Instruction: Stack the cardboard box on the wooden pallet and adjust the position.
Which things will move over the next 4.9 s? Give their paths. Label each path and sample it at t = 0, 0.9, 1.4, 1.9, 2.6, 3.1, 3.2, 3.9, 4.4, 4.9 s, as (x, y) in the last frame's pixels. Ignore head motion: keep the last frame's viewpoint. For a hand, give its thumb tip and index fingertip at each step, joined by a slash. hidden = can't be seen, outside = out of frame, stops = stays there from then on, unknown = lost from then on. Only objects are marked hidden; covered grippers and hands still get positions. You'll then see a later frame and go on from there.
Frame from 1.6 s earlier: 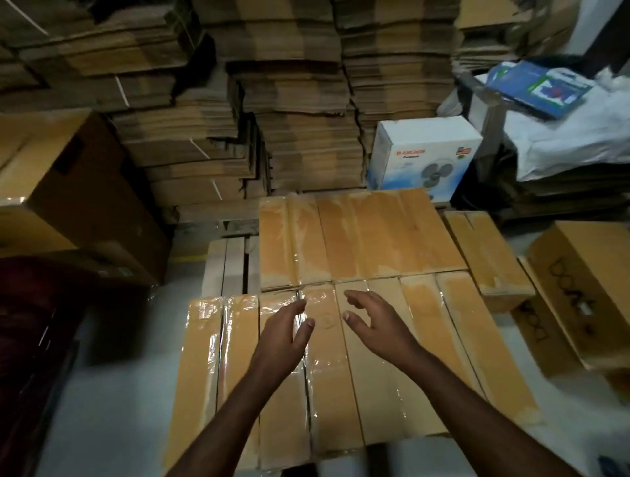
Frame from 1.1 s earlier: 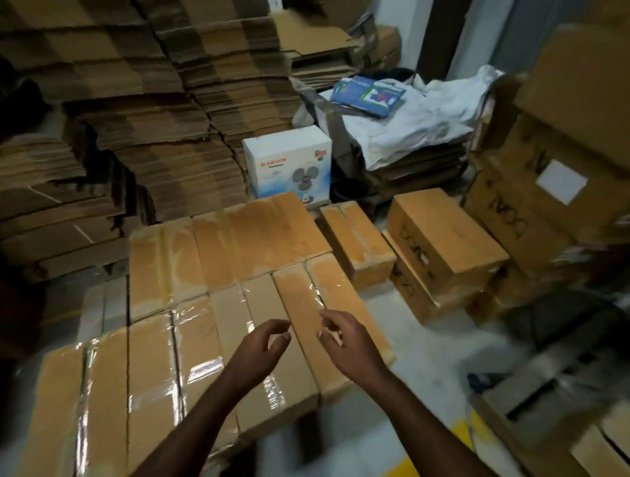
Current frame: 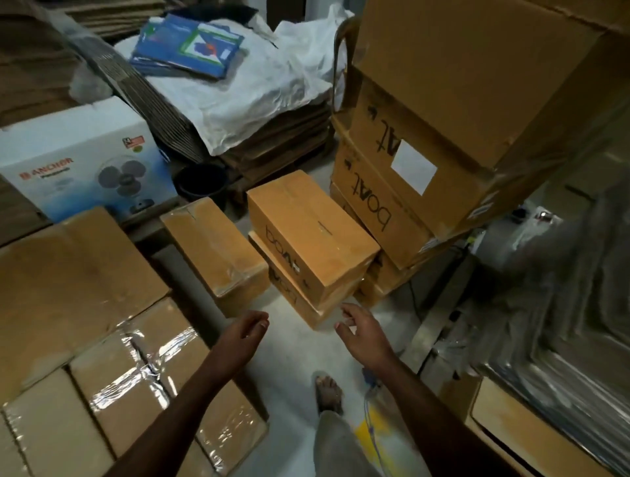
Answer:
brown taped carton with blue mark: (310, 234) (304, 230) (298, 230) (300, 234) (301, 303) (189, 374) (137, 423) outside outside outside
left hand: (266, 324)/(270, 320) (327, 274)/(323, 283) (302, 272)/(298, 283) (291, 266)/(282, 270) (241, 291)/(238, 287) outside outside unknown
right hand: (337, 325)/(339, 308) (354, 257)/(367, 247) (348, 257)/(354, 250) (344, 251)/(355, 248) (357, 310)/(368, 301) (230, 476)/(269, 450) outside unknown

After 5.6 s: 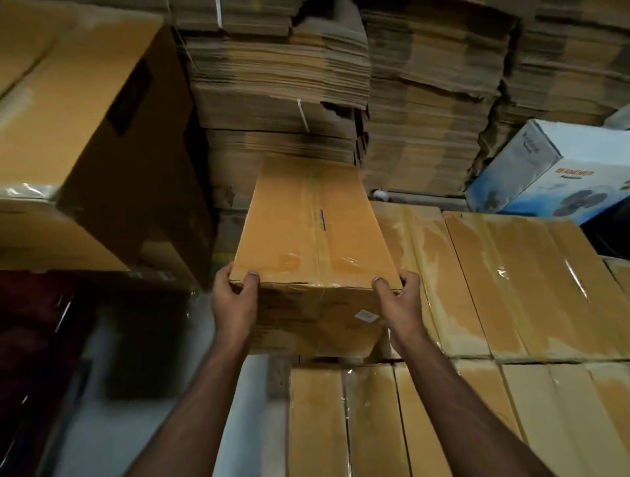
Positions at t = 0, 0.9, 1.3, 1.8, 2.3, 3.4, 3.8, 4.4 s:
brown taped carton with blue mark: (313, 246) (330, 278) stops
brown carton with shiny clear tape: (346, 428) (346, 428) (346, 428) (346, 428) (346, 428) outside outside outside
left hand: (251, 270)/(233, 259) (288, 352)/(287, 345) (286, 354)/(278, 347) (287, 355)/(277, 349) (289, 358)/(280, 351) (296, 418)/(288, 422) (289, 414)/(282, 420) (297, 417)/(289, 422)
right hand: (374, 277)/(392, 271) (372, 351)/(387, 340) (371, 357)/(385, 348) (371, 358)/(388, 345) (374, 364)/(384, 349) outside/(368, 433) (354, 467)/(360, 426) (372, 459)/(368, 425)

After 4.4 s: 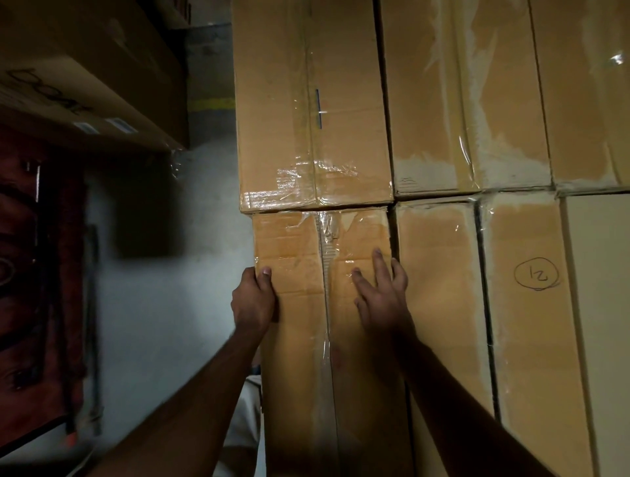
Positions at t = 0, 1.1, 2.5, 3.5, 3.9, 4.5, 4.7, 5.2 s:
left hand: (264, 266)/(261, 272) (421, 318)/(390, 273) (466, 398)/(446, 336) (434, 320)/(398, 283) (393, 243)/(383, 212) (379, 233)/(363, 204) (381, 233)/(368, 203) (395, 242)/(370, 207)
right hand: (359, 307)/(357, 274) (417, 312)/(427, 276) (507, 349)/(521, 309) (509, 350)/(515, 314) (426, 279)/(429, 238) (394, 261)/(387, 227) (392, 261)/(387, 225) (404, 230)/(410, 198)

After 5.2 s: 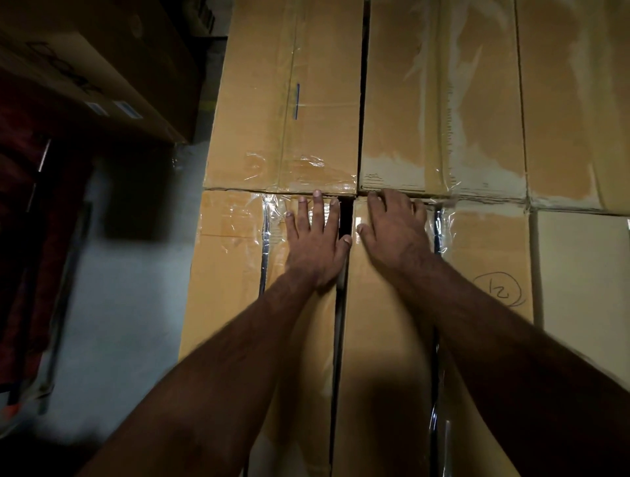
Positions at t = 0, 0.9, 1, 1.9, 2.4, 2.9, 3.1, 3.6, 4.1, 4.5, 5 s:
brown carton with shiny clear tape: (258, 325) (258, 325) (258, 325) (258, 325) (258, 325) (258, 325) (258, 325) (258, 325) (258, 325) (259, 345) (261, 343)
brown carton with circled 12: (436, 339) (429, 343) (428, 342) (421, 360) (426, 365) (431, 363) (429, 363) (430, 354) (435, 348) stops
left hand: (348, 234)/(330, 198) (356, 248)/(333, 201) (358, 245)/(334, 201) (370, 349)/(335, 303) (373, 337)/(341, 300) (373, 340)/(347, 295) (358, 341)/(342, 296) (354, 339)/(340, 309) (351, 348)/(322, 308) (238, 301)/(196, 285) (237, 302)/(209, 280)
right hand: (361, 224)/(373, 193) (352, 217)/(348, 207) (354, 215)/(350, 205) (458, 346)/(488, 315) (480, 344)/(517, 315) (480, 339)/(523, 312) (481, 344)/(515, 312) (482, 345)/(509, 310) (437, 347)/(460, 306) (306, 289)/(329, 255) (307, 274)/(333, 254)

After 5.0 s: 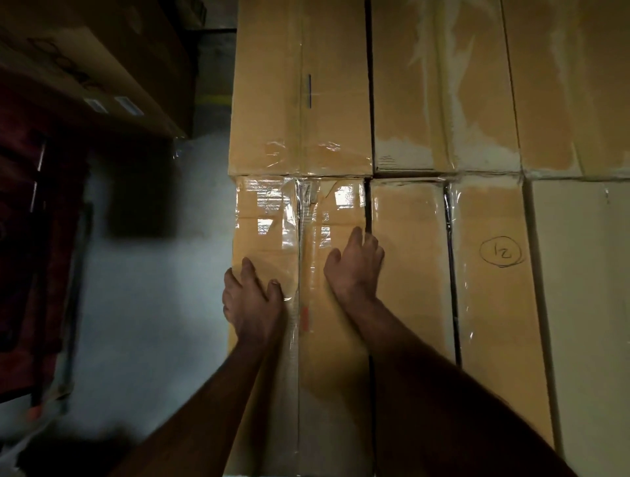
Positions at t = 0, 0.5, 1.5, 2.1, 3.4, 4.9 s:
brown carton with shiny clear tape: (298, 315) (298, 289) stops
left hand: (274, 280)/(245, 262) (308, 249)/(275, 230) (371, 186)/(358, 155) (398, 162)/(372, 144) (538, 207)/(508, 170) (609, 211)/(570, 171)
right hand: (338, 249)/(358, 230) (344, 250)/(353, 220) (388, 178)/(378, 151) (443, 159)/(450, 144) (545, 197)/(555, 168) (614, 206)/(615, 174)

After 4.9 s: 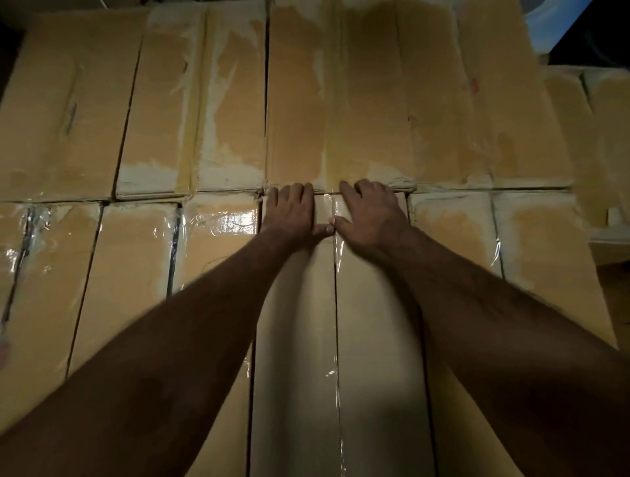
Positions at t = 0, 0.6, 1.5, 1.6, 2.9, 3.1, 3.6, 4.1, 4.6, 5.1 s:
left hand: (335, 224)/(306, 185) (433, 297)/(407, 261) outside/(424, 458) outside/(423, 441) unknown
right hand: (334, 218)/(346, 185) (433, 292)/(434, 258) outside/(450, 457) outside/(448, 448) unknown

